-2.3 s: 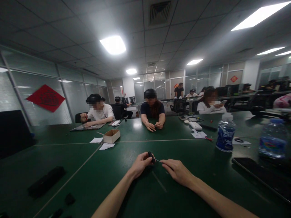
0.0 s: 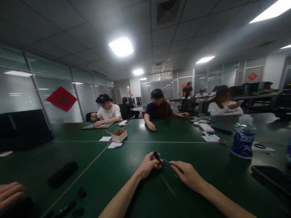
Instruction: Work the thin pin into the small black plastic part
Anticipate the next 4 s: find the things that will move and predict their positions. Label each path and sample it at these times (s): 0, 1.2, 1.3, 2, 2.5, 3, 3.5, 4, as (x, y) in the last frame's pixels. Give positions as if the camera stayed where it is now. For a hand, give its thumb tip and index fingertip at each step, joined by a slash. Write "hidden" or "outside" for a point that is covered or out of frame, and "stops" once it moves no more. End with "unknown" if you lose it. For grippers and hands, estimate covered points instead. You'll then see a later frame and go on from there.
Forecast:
left hand: (159, 162)/(160, 155) (159, 160)/(161, 157) (159, 160)/(161, 157) (159, 159)/(161, 157) (159, 156)/(160, 156) (160, 157)/(161, 157) (159, 154)/(161, 154) (158, 154)/(160, 154)

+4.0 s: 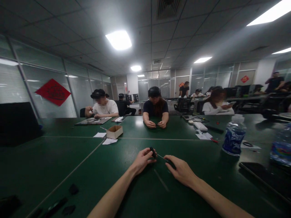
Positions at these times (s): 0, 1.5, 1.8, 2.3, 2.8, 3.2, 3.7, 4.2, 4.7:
left hand: (153, 151)/(155, 151) (154, 153)/(155, 153) (154, 154)/(156, 152) (153, 153)/(154, 148) (155, 155)/(156, 153) (155, 155)/(156, 154) (154, 154)/(155, 154) (156, 158)/(156, 154) (157, 159)/(156, 154)

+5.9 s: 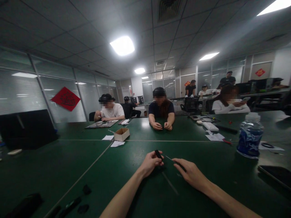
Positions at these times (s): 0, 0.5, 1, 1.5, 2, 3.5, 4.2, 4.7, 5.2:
thin metal pin tool with black handle: (175, 162) (174, 164) stops

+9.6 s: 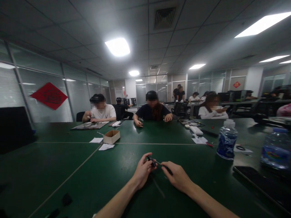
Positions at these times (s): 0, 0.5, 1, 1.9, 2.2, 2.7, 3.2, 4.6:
thin metal pin tool with black handle: (164, 167) (162, 166) (162, 169) (164, 173) (163, 173) (161, 172) (159, 171) (187, 151)
left hand: (153, 161)/(152, 154) (150, 162)/(150, 151) (147, 156)/(148, 151) (152, 161)/(152, 163) (152, 163)/(153, 164) (150, 160)/(150, 160) (148, 156)/(148, 158) (148, 162)/(148, 159)
right hand: (164, 168)/(160, 166) (164, 169)/(160, 165) (163, 171)/(159, 167) (165, 176)/(160, 173) (165, 177)/(160, 176) (162, 176)/(158, 176) (158, 173)/(154, 173) (184, 153)/(183, 148)

